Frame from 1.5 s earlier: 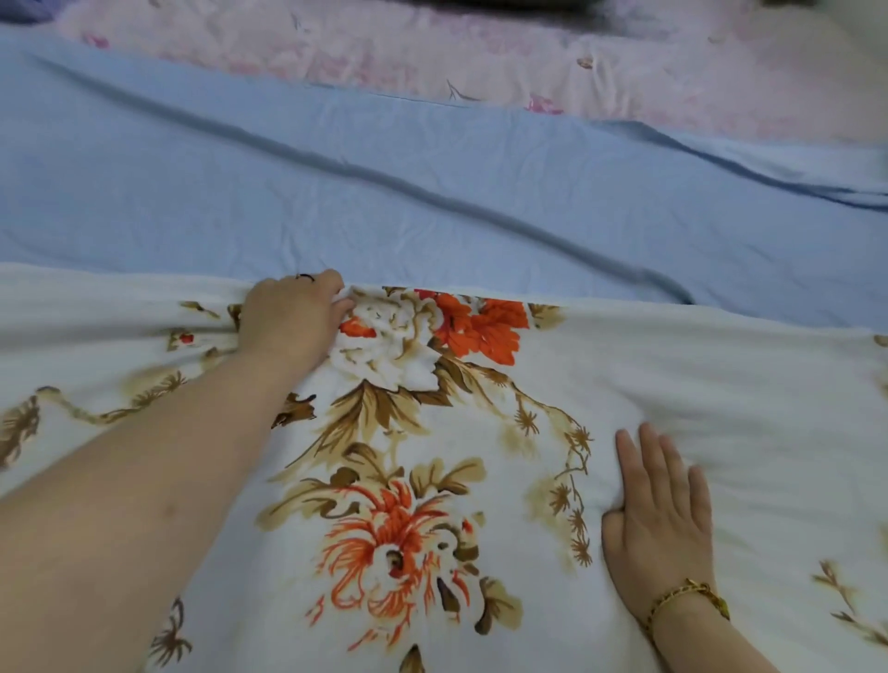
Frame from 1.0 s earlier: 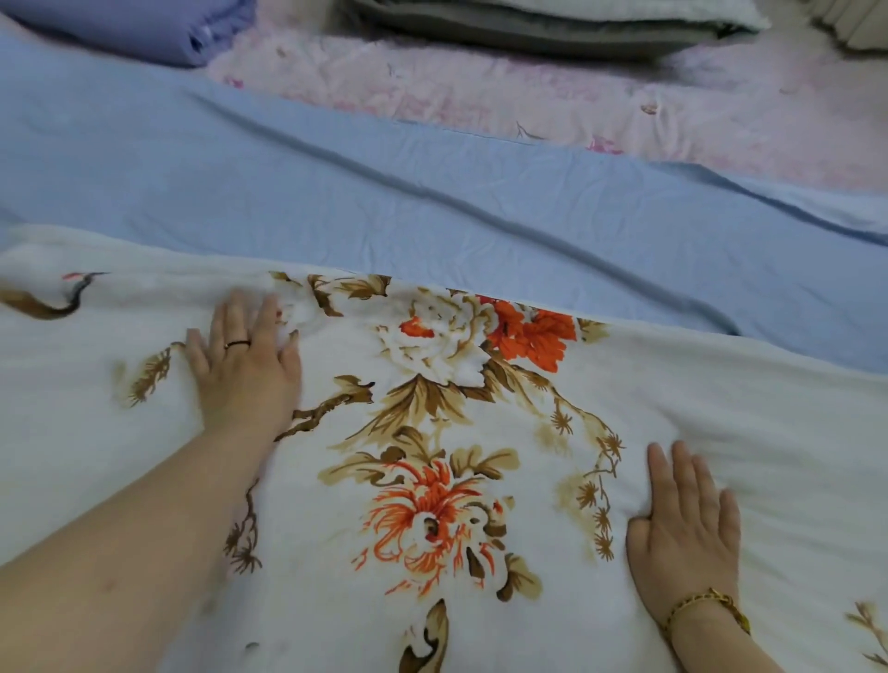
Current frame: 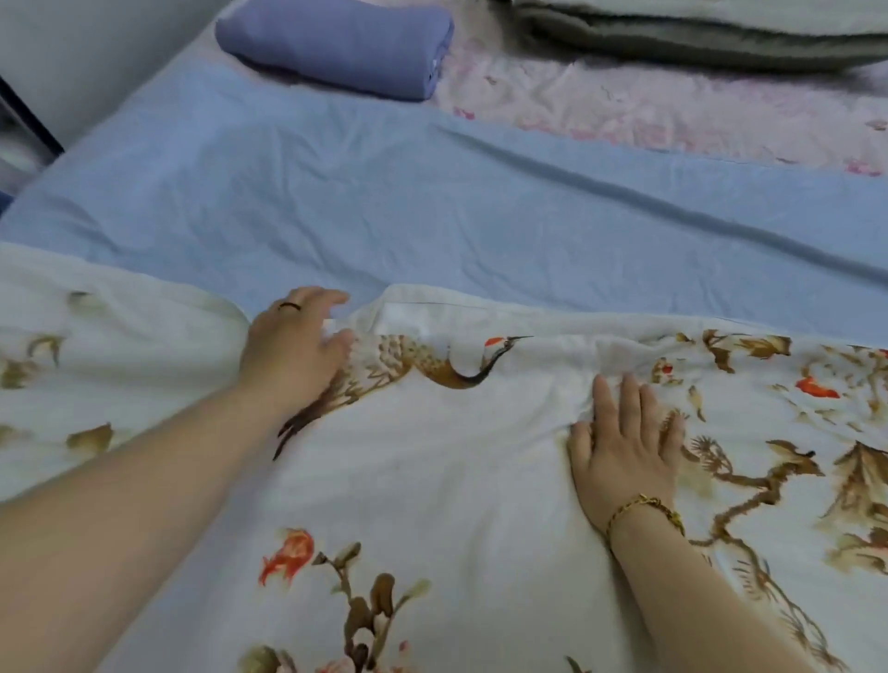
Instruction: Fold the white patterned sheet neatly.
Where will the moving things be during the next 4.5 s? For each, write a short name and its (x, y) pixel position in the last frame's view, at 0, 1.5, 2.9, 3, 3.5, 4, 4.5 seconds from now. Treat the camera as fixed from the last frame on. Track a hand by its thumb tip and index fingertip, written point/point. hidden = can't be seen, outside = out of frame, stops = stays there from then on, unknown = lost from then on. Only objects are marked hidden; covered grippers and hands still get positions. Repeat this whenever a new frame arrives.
white floral patterned sheet: (465, 493) (473, 437) (348, 472) (330, 476) (187, 480) (171, 526) (90, 552)
left hand: (354, 318)/(345, 299) (402, 288)/(375, 299) (159, 507)/(159, 485) (166, 494)/(169, 476) (149, 470)/(188, 429) (121, 508)/(186, 418) outside
right hand: (578, 408)/(601, 358) (583, 350)/(589, 334) (353, 501)/(384, 500) (361, 505)/(394, 503) (199, 517)/(263, 467) (81, 574)/(215, 498) outside/(17, 536)

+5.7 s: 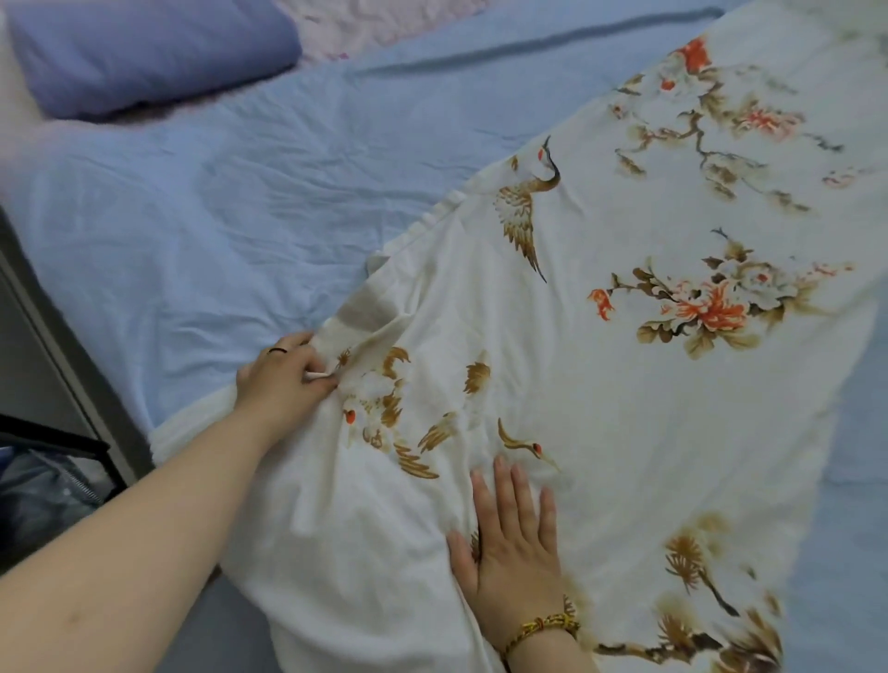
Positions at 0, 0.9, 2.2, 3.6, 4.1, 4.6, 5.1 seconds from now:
white floral patterned sheet: (610, 340) (582, 374) (510, 443) hidden hidden outside (692, 364)
left hand: (336, 368)/(321, 379) (214, 460)/(221, 440) (71, 619)/(82, 613) outside outside (42, 496)/(25, 556) (350, 342)/(355, 366)
right hand: (461, 511)/(488, 448) outside outside unknown

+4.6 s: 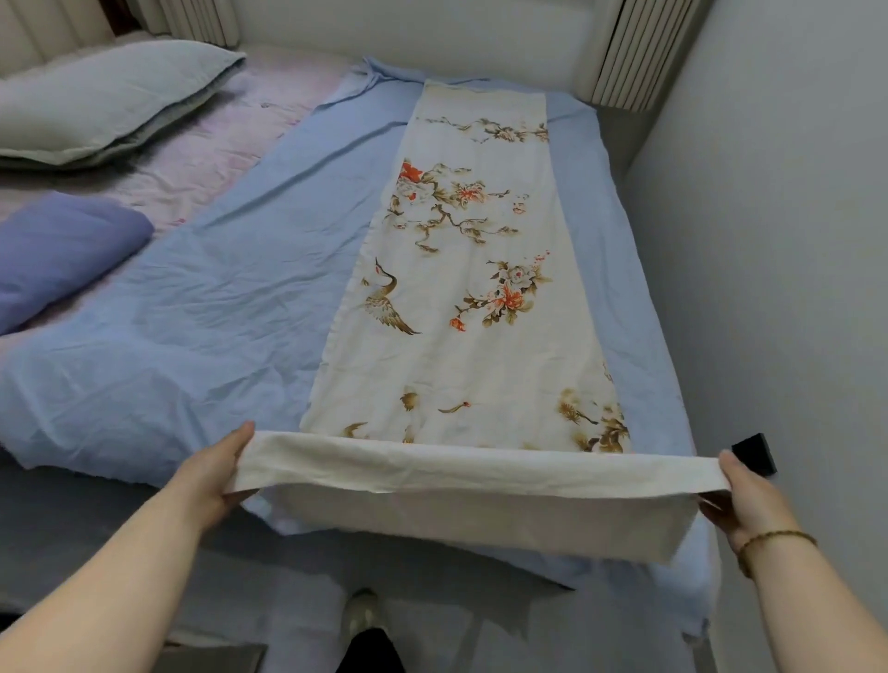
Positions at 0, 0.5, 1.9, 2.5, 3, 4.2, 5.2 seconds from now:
white floral patterned sheet: (469, 312) (462, 287) (433, 239) (431, 234) (434, 206) (417, 212) (453, 308)
left hand: (254, 426)/(264, 442) (312, 356)/(319, 370) (309, 288)/(300, 288) (308, 288)/(300, 286) (322, 226)/(308, 218) (320, 221)/(308, 212) (335, 376)/(307, 361)
right hand: (715, 455)/(709, 467) (557, 378)/(564, 373) (351, 245)/(367, 251) (361, 238)/(365, 243) (379, 207)/(392, 198) (340, 234)/(361, 232) (561, 417)/(598, 410)

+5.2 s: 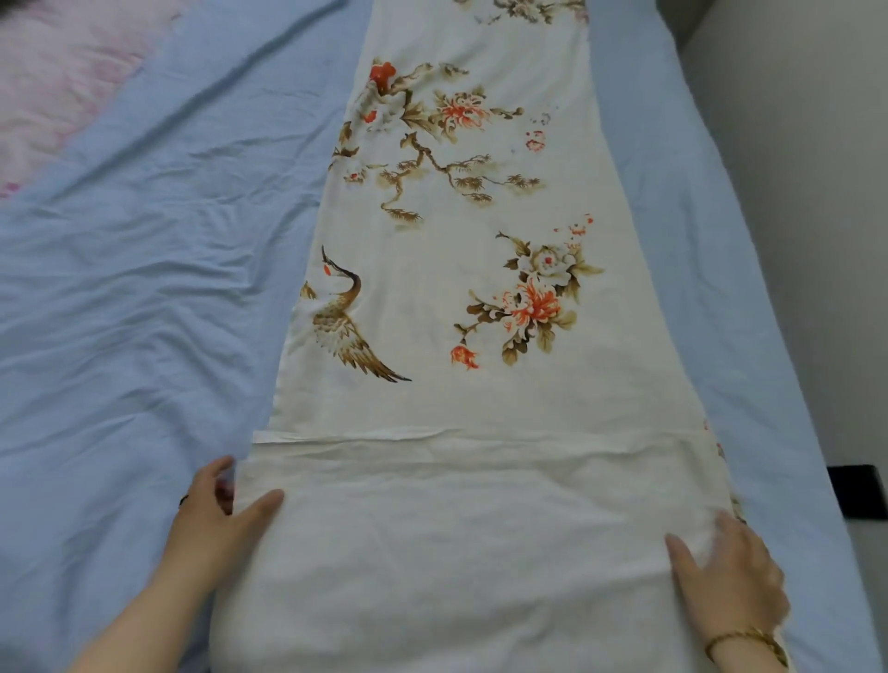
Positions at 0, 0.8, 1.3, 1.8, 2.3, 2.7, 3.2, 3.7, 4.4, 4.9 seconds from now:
white floral patterned sheet: (479, 347) (517, 394) (557, 470) outside outside outside (570, 442) (513, 403) (506, 397) (499, 369)
left hand: (290, 493)/(241, 457) (293, 487)/(292, 492) outside outside unknown
right hand: (662, 535)/(715, 515) (704, 493)/(706, 487) outside/(873, 633) outside outside outside outside (738, 483)/(754, 503) (744, 556)/(743, 551) outside

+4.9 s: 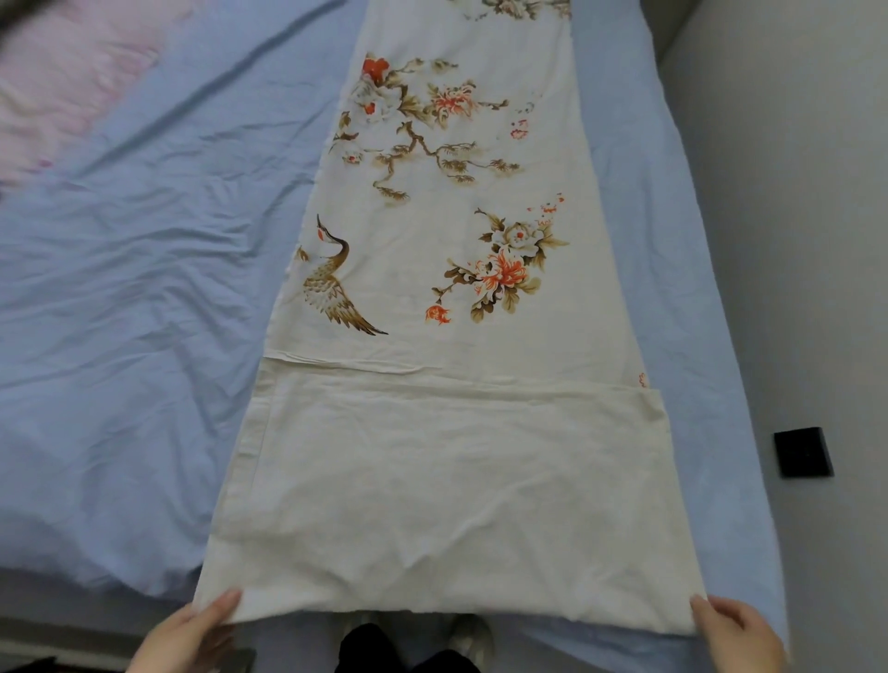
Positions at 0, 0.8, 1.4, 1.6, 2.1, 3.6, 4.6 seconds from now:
white floral patterned sheet: (458, 319) (466, 306) (597, 602) outside (502, 346) (471, 261) (466, 271)
left hand: (243, 605)/(249, 589) (94, 538)/(144, 510) outside outside (80, 550)/(102, 557) (348, 272)/(344, 284) (354, 292)/(327, 269)
right hand: (684, 603)/(693, 605) (776, 619)/(765, 605) outside outside outside (642, 294)/(636, 307) (575, 320)/(588, 308)

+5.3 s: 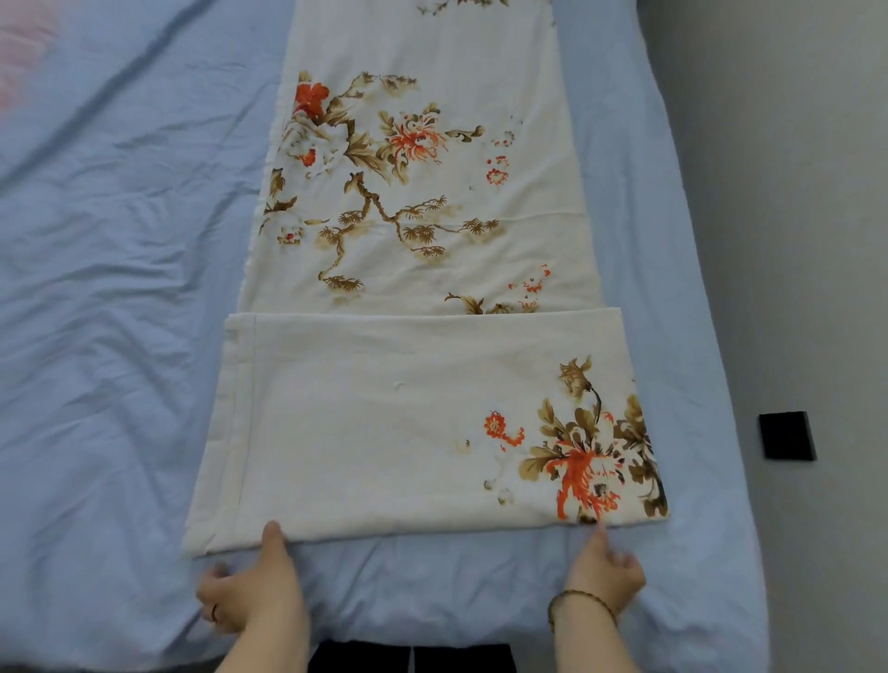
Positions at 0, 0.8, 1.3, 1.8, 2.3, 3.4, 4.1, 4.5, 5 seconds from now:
white floral patterned sheet: (427, 298) (446, 291) (468, 457) outside (428, 408) (418, 291) (423, 287) (419, 297) (411, 309)
left hand: (276, 527)/(228, 569) (317, 476)/(321, 464) outside outside (219, 503)/(220, 505) (260, 329)/(205, 313) (354, 341)/(343, 299) (343, 349)/(330, 314) (315, 474)/(313, 448)
right hand: (591, 526)/(601, 547) (564, 481)/(551, 481) outside/(605, 667) outside (603, 480)/(595, 501) (593, 334)/(603, 341) (432, 350)/(444, 340) (517, 358)/(539, 334) (545, 473)/(563, 434)

